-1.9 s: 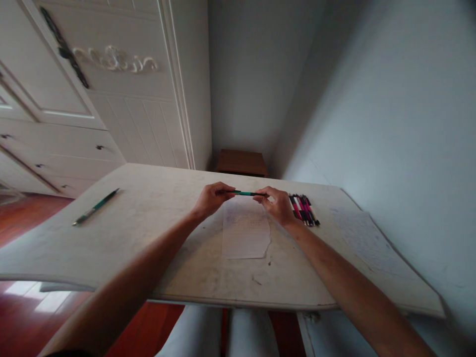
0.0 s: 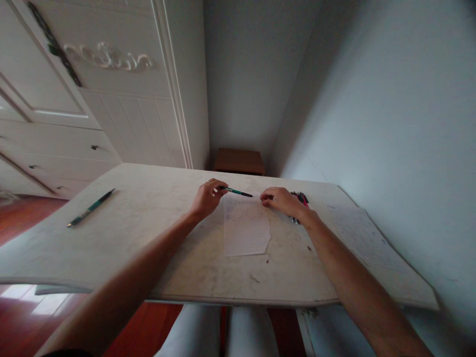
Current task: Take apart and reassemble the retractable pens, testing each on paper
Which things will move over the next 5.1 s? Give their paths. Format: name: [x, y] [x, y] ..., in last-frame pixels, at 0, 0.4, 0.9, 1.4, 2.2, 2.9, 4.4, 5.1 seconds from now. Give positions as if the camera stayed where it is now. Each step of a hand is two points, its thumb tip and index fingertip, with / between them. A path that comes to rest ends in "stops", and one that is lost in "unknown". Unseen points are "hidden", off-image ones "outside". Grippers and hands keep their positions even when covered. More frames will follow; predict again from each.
small silver pen tip cone: [263, 202] [260, 194] [258, 194] [258, 196] [259, 191] hidden hidden hidden
left hand: [227, 190]/[228, 188] [227, 188]/[228, 187] [227, 189]/[228, 187] [230, 190]/[231, 189] [229, 191]/[230, 189] [231, 195]/[228, 192] [236, 194]/[229, 179] [229, 186]/[229, 192]
right hand: [264, 202]/[261, 202] [264, 198]/[259, 196] [262, 198]/[256, 194] [260, 199]/[253, 190] [259, 192]/[257, 184] [259, 189]/[255, 187] [263, 183]/[260, 184] [262, 183]/[259, 184]

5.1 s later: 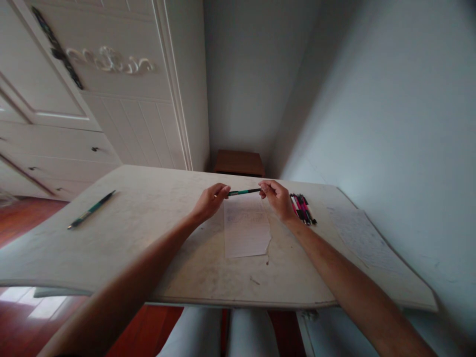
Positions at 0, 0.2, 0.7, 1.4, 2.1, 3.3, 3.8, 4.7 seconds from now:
green retractable pen with black grip: [242, 192] [243, 192] [243, 192] [236, 188] [212, 206] [229, 205] [234, 206] [259, 202]
left hand: [229, 188]/[229, 194] [232, 194]/[230, 199] [229, 190]/[226, 205] [220, 177]/[219, 186] [211, 182]/[207, 184] [232, 186]/[233, 186] [230, 182]/[238, 190] [232, 191]/[232, 190]
right hand: [262, 185]/[258, 186] [262, 184]/[259, 186] [264, 184]/[260, 185] [259, 189]/[252, 191] [261, 189]/[252, 195] [240, 209]/[239, 205] [232, 216]/[233, 216] [246, 206]/[249, 203]

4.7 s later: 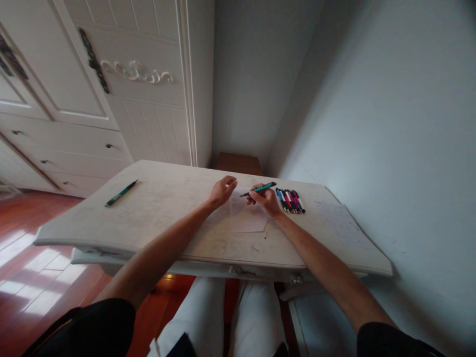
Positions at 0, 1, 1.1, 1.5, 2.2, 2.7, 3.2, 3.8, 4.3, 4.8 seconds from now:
green retractable pen with black grip: [260, 189] [252, 199] [251, 201] stops
left hand: [237, 182]/[237, 181] [237, 194]/[234, 189] stops
right hand: [250, 191]/[251, 191] [243, 206]/[242, 206] [243, 206]/[242, 206] [243, 207]/[243, 208] [244, 206]/[243, 207] [245, 206]/[244, 207] [246, 206]/[245, 207] [246, 208]/[245, 208] stops

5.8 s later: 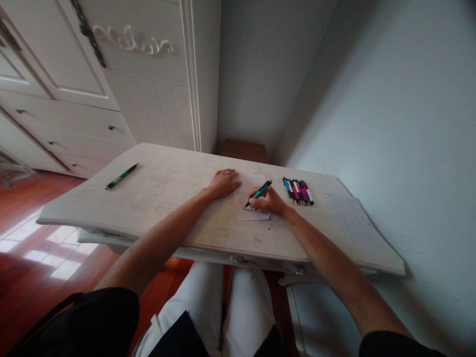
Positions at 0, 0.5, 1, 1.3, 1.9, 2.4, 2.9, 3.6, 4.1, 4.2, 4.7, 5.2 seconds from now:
green retractable pen with black grip: [258, 193] [256, 193] [256, 192] [256, 191] [257, 191] [258, 191] [266, 183] [261, 178] [252, 186] stops
right hand: [250, 201]/[250, 202] [247, 198]/[245, 198] [247, 197]/[245, 196] [247, 196]/[245, 196] [248, 196]/[246, 196] [249, 196]/[248, 196] [254, 185]/[255, 188] [257, 179]/[259, 168] [251, 190]/[256, 167] stops

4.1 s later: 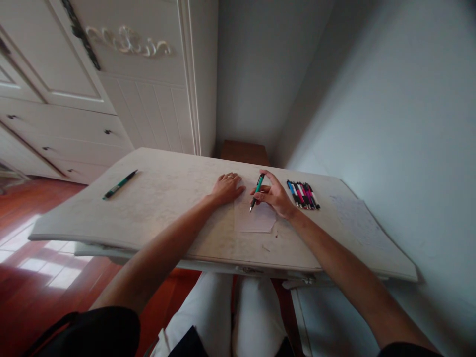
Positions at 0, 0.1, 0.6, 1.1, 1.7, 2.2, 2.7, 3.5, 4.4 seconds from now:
right hand: [256, 196]/[260, 172] [256, 197]/[260, 173] [254, 196]/[260, 169] [255, 198]/[259, 172] [250, 202]/[257, 176] stops

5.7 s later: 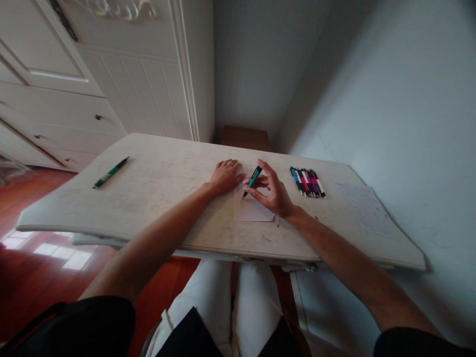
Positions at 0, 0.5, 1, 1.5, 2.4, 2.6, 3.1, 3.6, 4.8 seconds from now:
green retractable pen with black grip: [252, 181] [251, 181] [251, 181] [252, 181] [262, 171] [255, 182] [258, 179] [259, 178] [262, 174]
right hand: [248, 192]/[258, 159] [248, 191]/[258, 160] [248, 191]/[257, 159] [248, 189]/[258, 157] [255, 179]/[273, 149] [251, 185]/[259, 159] [256, 181]/[263, 162] [255, 178]/[264, 159] [260, 176]/[260, 184]

